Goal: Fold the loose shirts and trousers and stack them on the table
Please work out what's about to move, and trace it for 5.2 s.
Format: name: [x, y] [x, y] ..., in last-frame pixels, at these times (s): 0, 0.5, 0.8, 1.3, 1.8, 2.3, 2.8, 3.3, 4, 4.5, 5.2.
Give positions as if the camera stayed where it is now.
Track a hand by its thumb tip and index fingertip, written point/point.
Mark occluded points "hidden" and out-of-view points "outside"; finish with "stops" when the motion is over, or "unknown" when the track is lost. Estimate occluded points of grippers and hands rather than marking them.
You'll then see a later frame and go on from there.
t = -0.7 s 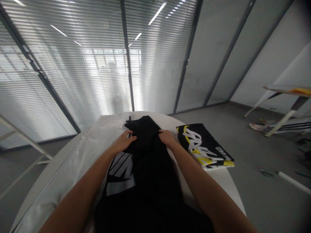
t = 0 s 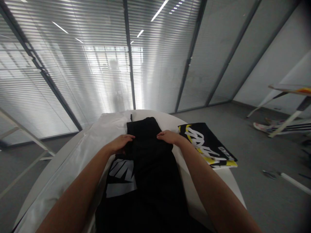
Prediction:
black T-shirt with grey logo: [150, 176] [151, 173] [152, 173] [149, 173] [150, 173] [151, 168] [151, 172] [149, 170] [152, 173] [154, 178] [150, 184]
left hand: [132, 140]/[136, 138] [137, 143]/[137, 135] [134, 143]/[136, 133] [134, 139]/[136, 133] [134, 141]/[138, 134] [135, 141]/[137, 132] [133, 153]/[130, 144] [131, 162]/[127, 159] [132, 174]/[130, 173] [125, 191]/[134, 178] [124, 151]/[128, 156]
right hand: [158, 137]/[156, 139] [162, 134]/[160, 128] [162, 133]/[161, 125] [155, 137]/[156, 129] [148, 146]/[147, 136] [149, 140]/[149, 132] [150, 156]/[151, 152] [153, 180]/[149, 161] [158, 159]/[156, 158] [157, 156]/[156, 158] unknown

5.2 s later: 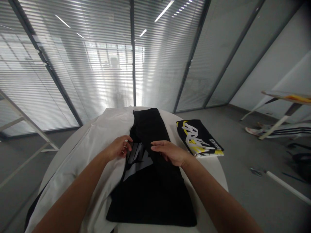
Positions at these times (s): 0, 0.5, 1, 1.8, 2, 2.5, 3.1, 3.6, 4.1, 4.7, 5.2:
black T-shirt with grey logo: [152, 165] [150, 159] [150, 163] [147, 161] [148, 160] [146, 164] [150, 171] [153, 175] stops
left hand: [130, 138]/[133, 143] [135, 147]/[136, 139] [133, 149]/[132, 137] [130, 159]/[136, 149] [130, 163]/[138, 152] [131, 144]/[132, 136] [136, 147]/[140, 139] [137, 146]/[137, 146] [136, 146]/[137, 147] [135, 145]/[136, 146] [134, 142]/[130, 137]

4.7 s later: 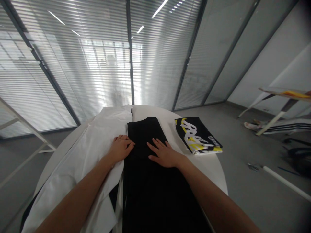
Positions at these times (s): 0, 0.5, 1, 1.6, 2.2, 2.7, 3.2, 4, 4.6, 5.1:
black T-shirt with grey logo: [152, 175] [152, 176] [151, 176] [149, 176] [149, 178] [149, 177] [149, 178] [149, 178] [149, 183] [149, 186]
left hand: [133, 143]/[135, 145] [132, 141]/[128, 136] [128, 141]/[129, 137] [129, 137]/[129, 137] [130, 139]/[129, 134] [127, 139]/[126, 135] [128, 138]/[127, 134] [126, 135]/[125, 133] [126, 142]/[126, 141] [124, 146]/[128, 147]
right hand: [150, 157]/[148, 143] [149, 149]/[149, 138] [153, 142]/[153, 135] [156, 142]/[156, 139] [159, 140]/[157, 131] [161, 135]/[161, 129] [159, 137]/[160, 131] [164, 132]/[163, 129] [167, 136]/[166, 134] [171, 141]/[166, 136]

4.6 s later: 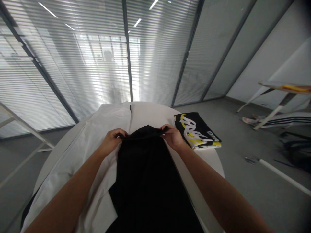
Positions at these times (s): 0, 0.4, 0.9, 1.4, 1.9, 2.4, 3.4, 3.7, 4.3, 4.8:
left hand: [125, 139]/[125, 138] [123, 143]/[126, 144] [125, 139]/[128, 144] [136, 146]/[138, 135] [136, 151]/[136, 136] [128, 139]/[123, 138] [128, 143]/[127, 142] [129, 143]/[125, 140] [126, 134]/[125, 131] [122, 133]/[121, 129]
right hand: [166, 132]/[165, 130] [170, 137]/[165, 133] [170, 134]/[164, 136] [164, 132]/[158, 129] [149, 147]/[150, 135] [161, 135]/[161, 130] [161, 138]/[162, 135] [161, 136]/[163, 137] [162, 127]/[163, 126] [162, 126]/[164, 127]

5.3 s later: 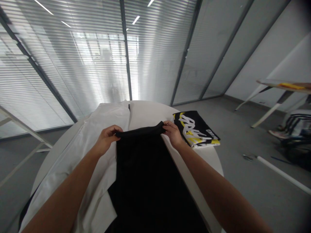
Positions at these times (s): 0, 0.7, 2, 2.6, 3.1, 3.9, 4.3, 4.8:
black T-shirt with grey logo: [148, 179] [149, 182] [150, 183] [149, 181] [145, 162] [144, 156] stops
left hand: [120, 138]/[122, 133] [124, 134]/[125, 135] [123, 140]/[122, 141] [126, 142]/[125, 139] [121, 129]/[119, 126] [120, 153]/[122, 151] [118, 166]/[125, 166] [134, 141]/[134, 140]
right hand: [164, 127]/[164, 127] [158, 129]/[156, 130] [160, 134]/[159, 131] [160, 134]/[159, 132] [161, 124]/[162, 122] [173, 140]/[169, 139] [171, 148]/[170, 150] [150, 137]/[148, 133]

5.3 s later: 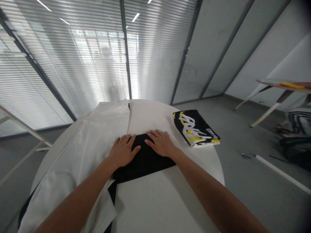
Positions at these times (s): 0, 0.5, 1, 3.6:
black T-shirt with grey logo: [144, 159] [144, 160] [145, 160] [197, 124]
left hand: [140, 147]/[136, 136] [130, 141]/[129, 140] [130, 140]/[127, 139] [115, 131]/[117, 128]
right hand: [146, 141]/[146, 133] [155, 138]/[155, 137] [159, 143]/[158, 141] [214, 133]/[226, 125]

